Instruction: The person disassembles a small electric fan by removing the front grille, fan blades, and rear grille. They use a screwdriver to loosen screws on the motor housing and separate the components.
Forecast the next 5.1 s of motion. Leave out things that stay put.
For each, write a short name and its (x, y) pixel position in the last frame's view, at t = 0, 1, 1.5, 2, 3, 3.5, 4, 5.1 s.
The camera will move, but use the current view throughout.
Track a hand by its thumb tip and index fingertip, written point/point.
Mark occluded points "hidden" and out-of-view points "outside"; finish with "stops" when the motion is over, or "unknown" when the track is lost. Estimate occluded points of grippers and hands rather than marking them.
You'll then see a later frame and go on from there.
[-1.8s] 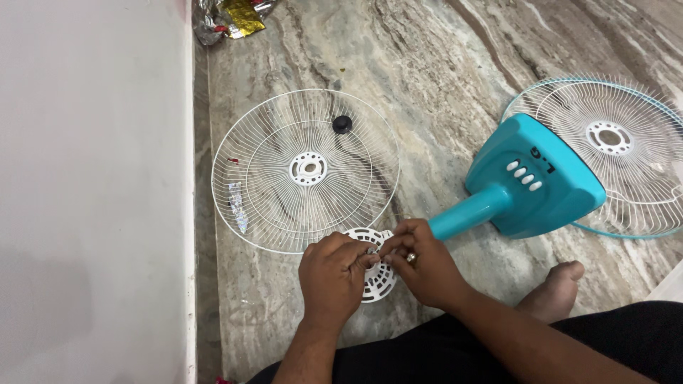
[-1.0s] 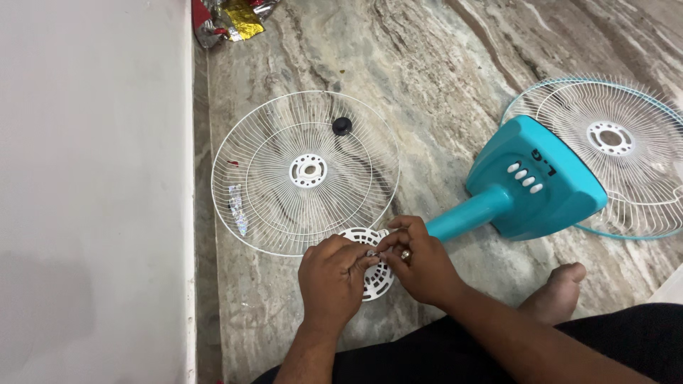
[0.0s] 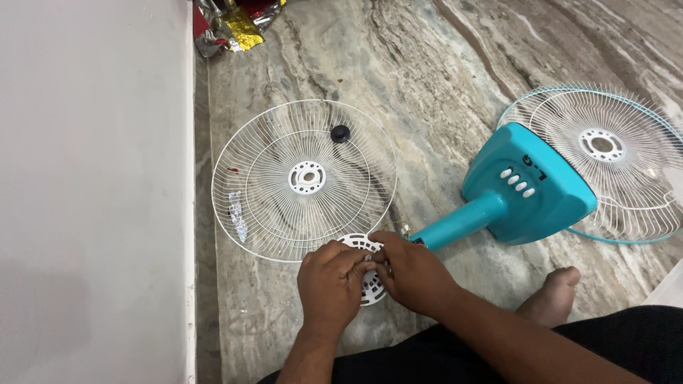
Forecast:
left hand: (373, 259)/(370, 257) (371, 260)/(365, 254) (375, 261)/(368, 255) (375, 261)/(367, 255) (376, 262)/(368, 258) (376, 264)/(368, 259) (374, 265)/(366, 260) (368, 272)/(314, 249)
right hand: (377, 269)/(374, 240) (410, 274)/(400, 245) (387, 299)/(370, 253) (387, 296)/(371, 251) (390, 297)/(373, 257) (377, 272)/(375, 258) (389, 242)/(390, 239) (584, 175)/(588, 173)

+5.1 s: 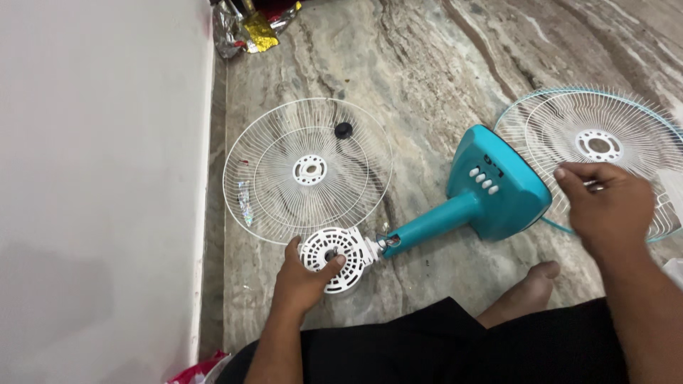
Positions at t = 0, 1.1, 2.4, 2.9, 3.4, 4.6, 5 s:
teal table fan body with white motor housing: (454, 211) (467, 210) (455, 204) stops
left hand: (344, 262)/(299, 240) (360, 265)/(344, 234) (354, 253)/(356, 252) stops
right hand: (554, 176)/(560, 175) (534, 191)/(573, 188) (372, 293)/(363, 228) (385, 242)/(377, 233) (371, 259)/(369, 251) (368, 263)/(370, 257) (378, 260)/(371, 237)

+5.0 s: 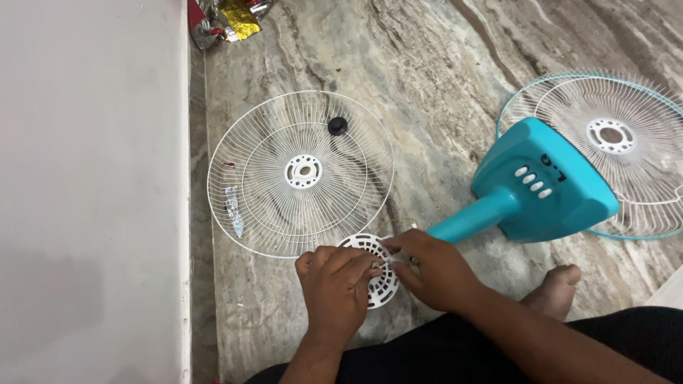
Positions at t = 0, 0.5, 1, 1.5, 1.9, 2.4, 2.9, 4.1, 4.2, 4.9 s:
teal table fan body with white motor housing: (487, 209) (489, 218) (490, 224) (490, 221) (496, 220) stops
yellow-handled screwdriver: hidden (421, 236) (390, 240) (393, 237) (398, 235) (385, 244) (394, 250) stops
right hand: (397, 269)/(388, 244) (425, 232)/(427, 211) (386, 240)/(394, 217) (389, 236)/(397, 214) (394, 233)/(401, 211) (388, 248)/(384, 221) (392, 245)/(398, 226) (388, 244)/(389, 229) (390, 244)/(392, 228) (394, 239)/(397, 223)

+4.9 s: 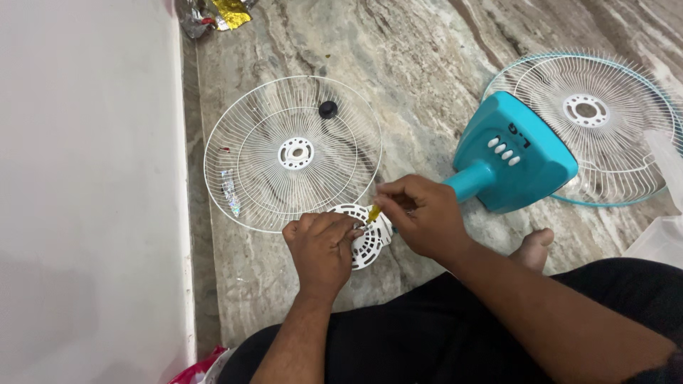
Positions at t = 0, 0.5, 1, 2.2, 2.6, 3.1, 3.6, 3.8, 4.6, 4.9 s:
yellow-handled screwdriver: (375, 211) (374, 216) (367, 213) hidden hidden (486, 237) hidden hidden hidden hidden
left hand: (357, 228)/(357, 225) (360, 233)/(358, 230) (363, 233)/(362, 230) (357, 241)/(353, 220) (318, 212)/(317, 200) (361, 240)/(359, 220) (364, 232)/(362, 228) stops
right hand: (378, 201)/(380, 187) (367, 206)/(373, 190) (364, 209)/(359, 193) (452, 223)/(446, 218) (429, 258)/(420, 243) (435, 249)/(430, 249) (422, 255)/(420, 250) (404, 248)/(405, 245) (367, 260)/(366, 254) (371, 263)/(362, 260)

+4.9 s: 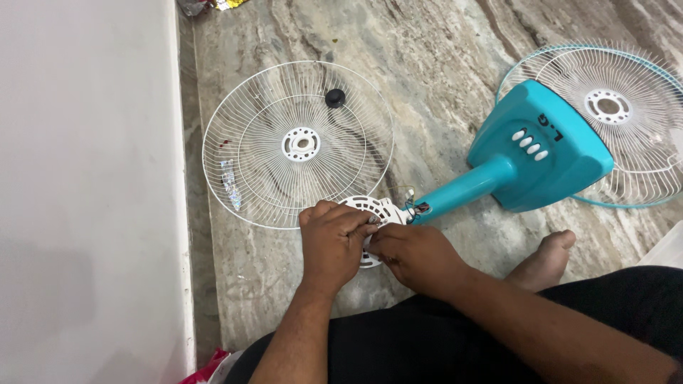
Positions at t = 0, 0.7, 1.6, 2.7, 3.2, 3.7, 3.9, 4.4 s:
yellow-handled screwdriver: hidden hidden hidden (407, 216) (392, 223) (396, 223) (393, 226) (384, 232)
right hand: (380, 255)/(370, 252) (375, 248)/(371, 240) (378, 250)/(369, 246) (405, 212)/(405, 194) (387, 221)/(393, 204) (383, 229)/(402, 201) (375, 237)/(396, 208) (387, 226)/(395, 205)

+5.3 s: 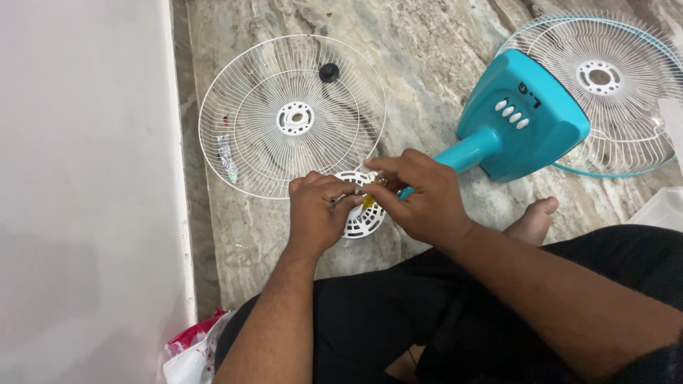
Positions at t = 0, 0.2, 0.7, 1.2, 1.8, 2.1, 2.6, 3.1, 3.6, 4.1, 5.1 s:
right hand: (368, 196)/(369, 171) (371, 192)/(368, 176) (369, 190)/(371, 174) (376, 193)/(382, 176) (369, 190)/(374, 174) (367, 199)/(367, 176) (378, 194)/(379, 174) (378, 189)/(383, 175) (381, 186)/(394, 169) (372, 189)/(378, 175) (383, 179)/(404, 177)

